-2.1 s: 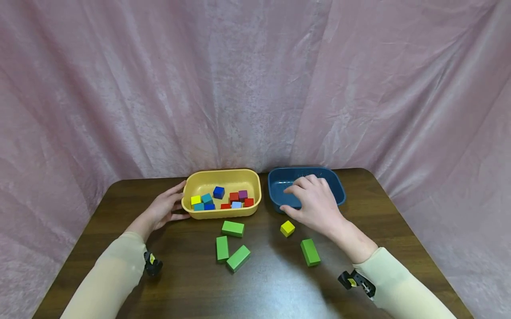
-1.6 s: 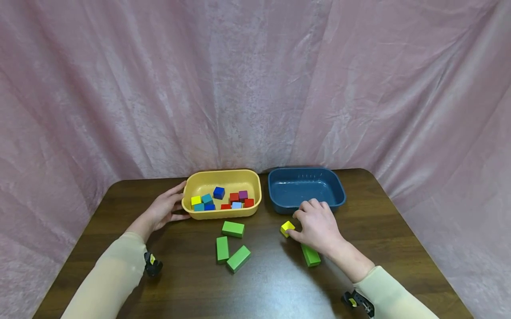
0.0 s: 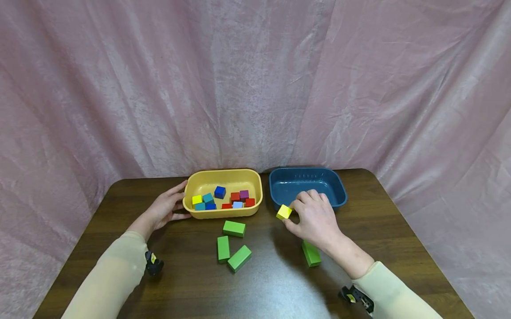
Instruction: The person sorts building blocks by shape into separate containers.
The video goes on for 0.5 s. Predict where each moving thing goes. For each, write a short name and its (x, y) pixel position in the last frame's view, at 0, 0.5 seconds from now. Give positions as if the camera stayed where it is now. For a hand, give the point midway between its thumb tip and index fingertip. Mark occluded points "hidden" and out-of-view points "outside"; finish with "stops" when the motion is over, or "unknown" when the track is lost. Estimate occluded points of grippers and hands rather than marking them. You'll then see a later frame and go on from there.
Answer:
yellow cube: (284, 213) (277, 188)
right hand: (287, 214) (280, 190)

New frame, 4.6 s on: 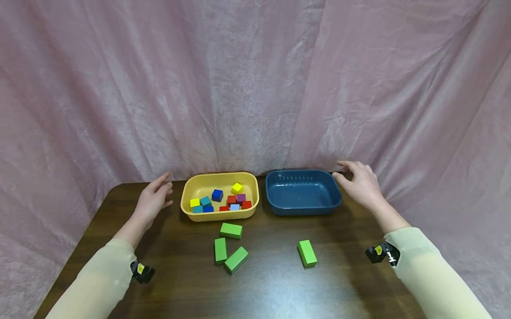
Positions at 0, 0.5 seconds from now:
left hand: (168, 176) (189, 177)

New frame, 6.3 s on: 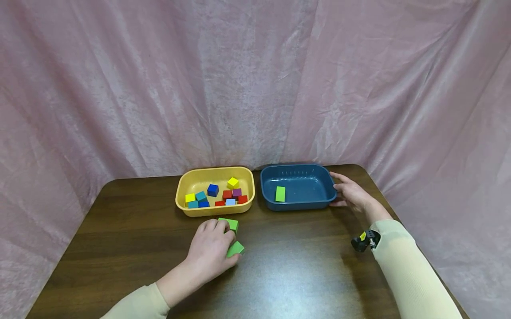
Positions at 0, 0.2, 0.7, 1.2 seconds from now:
green rectangular block: (235, 250) (235, 251) (236, 251) (243, 227)
left hand: (234, 247) (232, 250) (231, 251) (238, 227)

